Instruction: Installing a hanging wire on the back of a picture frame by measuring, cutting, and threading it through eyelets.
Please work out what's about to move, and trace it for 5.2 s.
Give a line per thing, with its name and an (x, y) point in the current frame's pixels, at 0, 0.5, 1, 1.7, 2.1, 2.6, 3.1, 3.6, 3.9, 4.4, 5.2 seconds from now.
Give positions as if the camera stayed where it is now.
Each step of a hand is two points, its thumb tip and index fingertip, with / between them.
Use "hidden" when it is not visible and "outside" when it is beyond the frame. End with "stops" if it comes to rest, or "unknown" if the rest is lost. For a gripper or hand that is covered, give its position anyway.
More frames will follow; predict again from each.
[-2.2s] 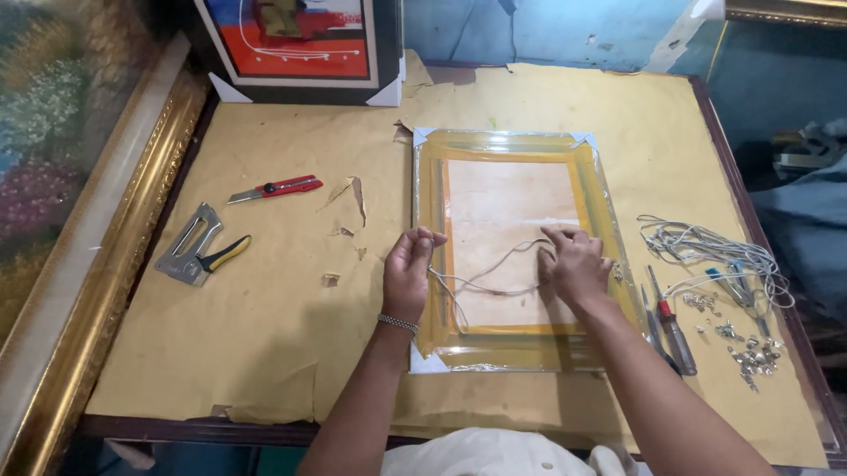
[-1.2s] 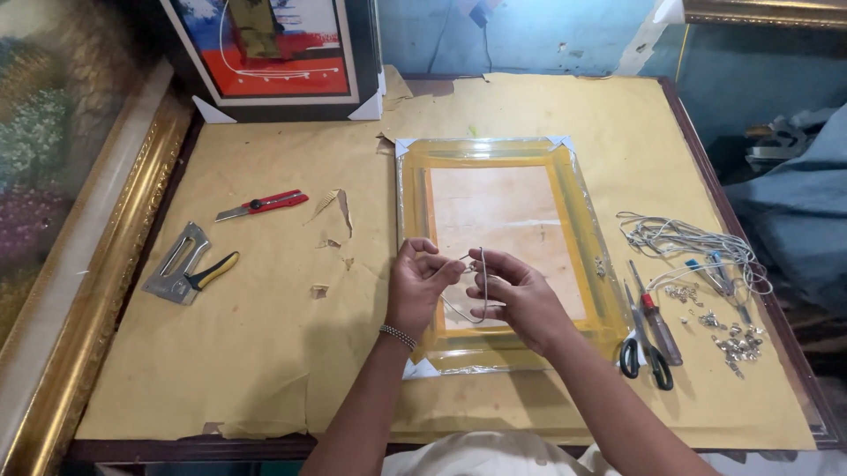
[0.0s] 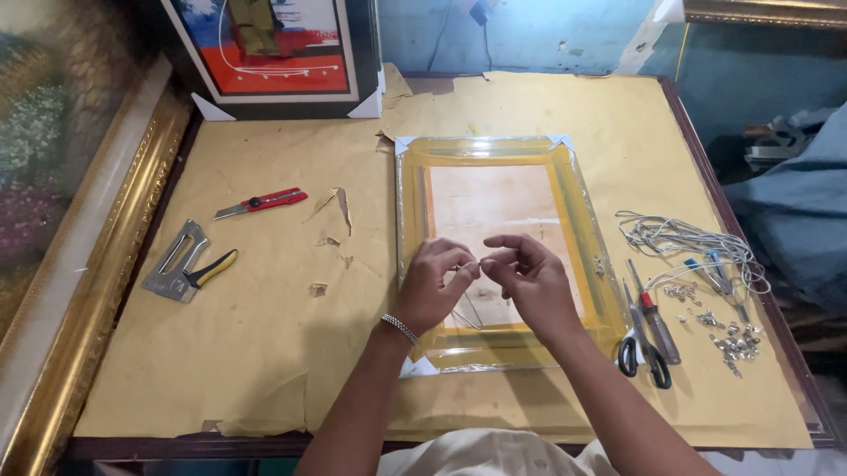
gray hanging cord: (472, 288) (441, 252) (441, 260) (488, 195) (486, 253) (526, 263) (470, 269) (569, 259) (594, 285) (558, 296) (546, 293)
left hand: (475, 263)/(474, 271) (434, 242)/(439, 252) (437, 245)/(447, 244) (402, 242)/(405, 250) (422, 275)/(427, 268) (423, 281)/(425, 276) (410, 270)/(412, 267) (412, 266)/(414, 269) (454, 271)/(468, 241) (730, 296)/(703, 301) (629, 291)/(625, 288)
right hand: (486, 264)/(488, 245) (508, 237)/(523, 230) (434, 257)/(427, 260) (580, 124)/(554, 113) (581, 210)/(554, 207) (435, 280)/(439, 286) (480, 269)/(486, 285) (729, 254)/(732, 275) (736, 288)/(724, 301) (688, 319)/(688, 332) (655, 289)/(644, 290)

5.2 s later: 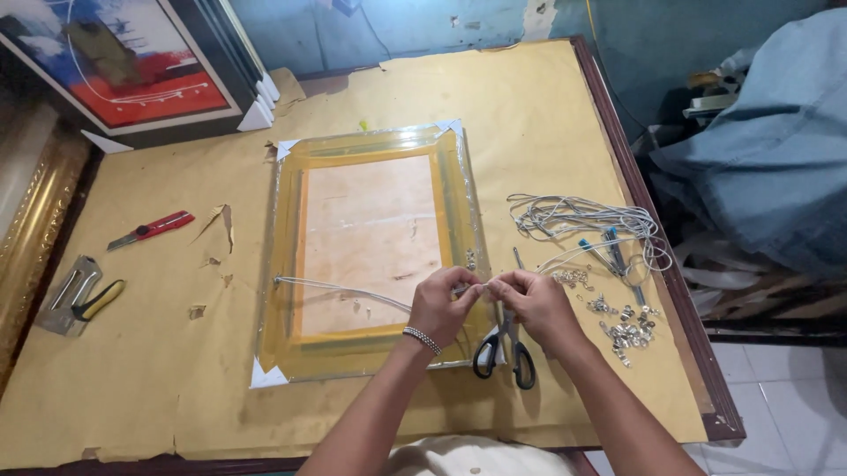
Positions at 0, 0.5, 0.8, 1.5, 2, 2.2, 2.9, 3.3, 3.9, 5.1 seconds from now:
gray hanging cord: (384, 299) (370, 294) (368, 293) (367, 293) (371, 294) stops
left hand: (480, 287)/(477, 284) (446, 264)/(442, 264) (446, 266)/(442, 264) (450, 272)/(449, 269) (459, 272)/(456, 271) (459, 269)/(454, 270) (461, 271)/(459, 271) (462, 271)/(461, 269) stops
right hand: (493, 285)/(490, 286) (468, 273)/(465, 264) (466, 274)/(467, 266) (472, 266)/(468, 261) (479, 271)/(473, 252) (477, 271)/(472, 247) (478, 271)/(472, 247) (478, 272)/(472, 248) (476, 271)/(468, 248) (480, 264)/(477, 246)

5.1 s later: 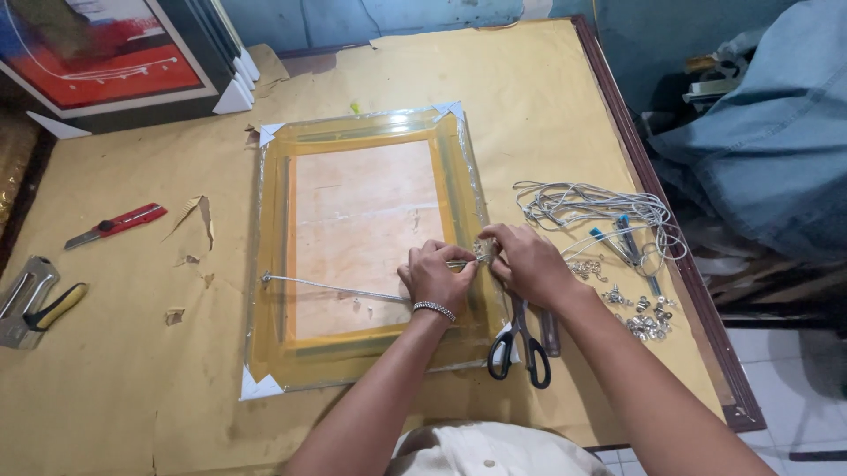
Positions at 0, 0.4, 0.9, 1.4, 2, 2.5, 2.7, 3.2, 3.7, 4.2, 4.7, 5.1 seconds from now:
gray hanging cord: (377, 295) (379, 296) (401, 272) (360, 301) (356, 305) (353, 299) stops
left hand: (475, 265)/(473, 261) (476, 273)/(466, 251) (414, 297)/(399, 262) (409, 335)/(395, 298) (406, 338)/(393, 311) (426, 304)/(422, 301) (420, 303)/(419, 299) (426, 289)/(422, 287) (429, 276)/(425, 274) (425, 281)/(420, 271) (428, 284)/(427, 272) (435, 299)/(434, 281)
right hand: (492, 259)/(487, 239) (488, 255)/(496, 253) (496, 253)/(492, 265) (455, 294)/(450, 294) (432, 302)/(430, 292) (429, 292)/(439, 283) (424, 297)/(422, 289) (429, 291)/(424, 282) (433, 323)/(423, 269) (441, 307)/(437, 265) (436, 288)/(439, 287) (485, 271)/(492, 277)

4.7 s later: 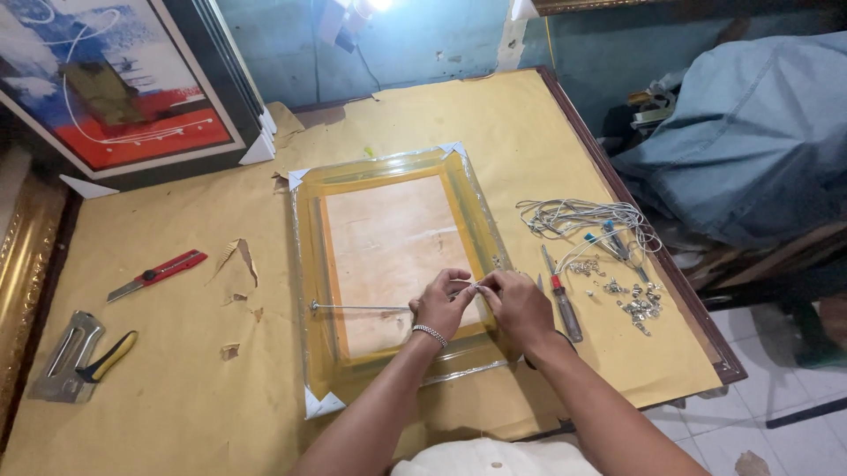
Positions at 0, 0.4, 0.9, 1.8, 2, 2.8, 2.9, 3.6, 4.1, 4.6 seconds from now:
gray hanging cord: (402, 309) (404, 309) (405, 307) (401, 310) (385, 323) (389, 313) (389, 311) (401, 308) stops
left hand: (473, 288)/(469, 279) (477, 302)/(473, 288) (470, 305)/(457, 309) (467, 314)/(452, 323) (456, 328)/(441, 329) (463, 318)/(455, 316) (461, 314)/(454, 313) (471, 295)/(462, 288) (472, 281)/(463, 271) (474, 284)/(468, 270)
right hand: (482, 290)/(483, 289) (522, 271)/(526, 276) (545, 250)/(552, 255) (492, 286)/(487, 284) (478, 298)/(475, 297) (464, 288)/(472, 288) (463, 293)/(464, 293) (479, 293)/(469, 288) (492, 308)/(487, 262) (481, 290)/(483, 267)

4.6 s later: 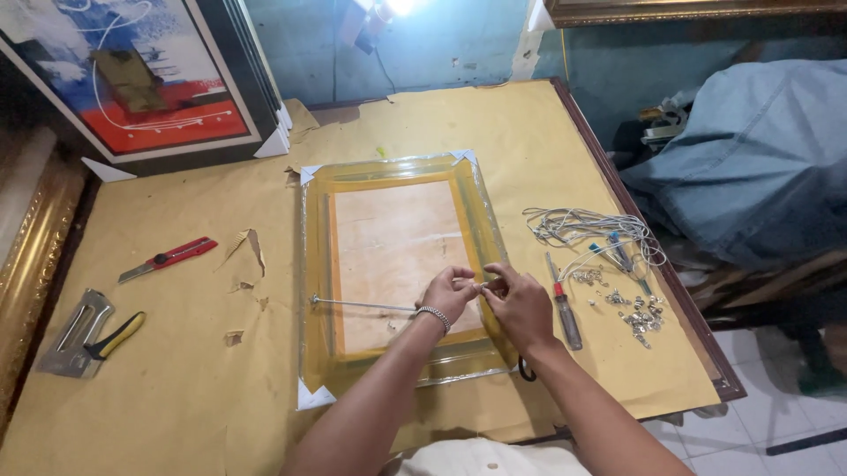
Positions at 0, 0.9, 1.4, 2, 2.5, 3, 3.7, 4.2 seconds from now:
left hand: (477, 286)/(471, 272) (490, 288)/(486, 278) (473, 289)/(471, 278) stops
right hand: (483, 293)/(486, 269) (491, 287)/(486, 275) (497, 277)/(495, 271) (482, 289)/(481, 278) (487, 284)/(486, 288) (495, 289)/(483, 278) (489, 286)/(505, 259) (502, 283)/(513, 277)

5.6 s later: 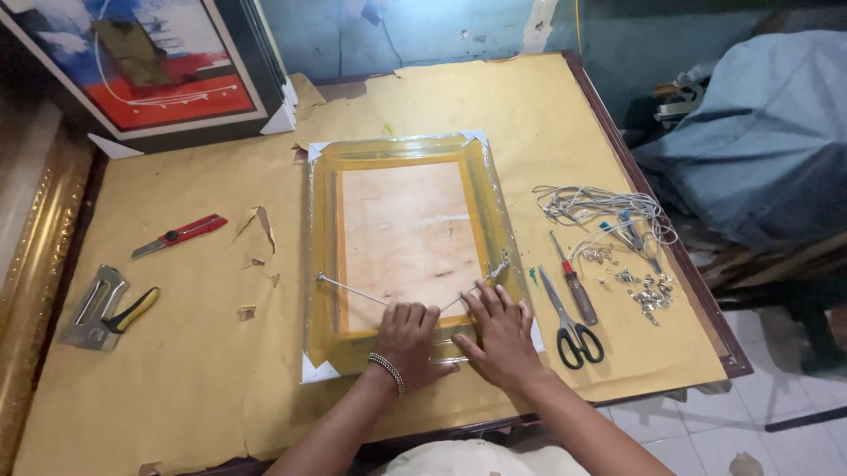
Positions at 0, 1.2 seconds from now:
left hand: (456, 367)/(436, 313) (313, 287)/(312, 294)
right hand: (456, 335)/(461, 294) (508, 269)/(514, 258)

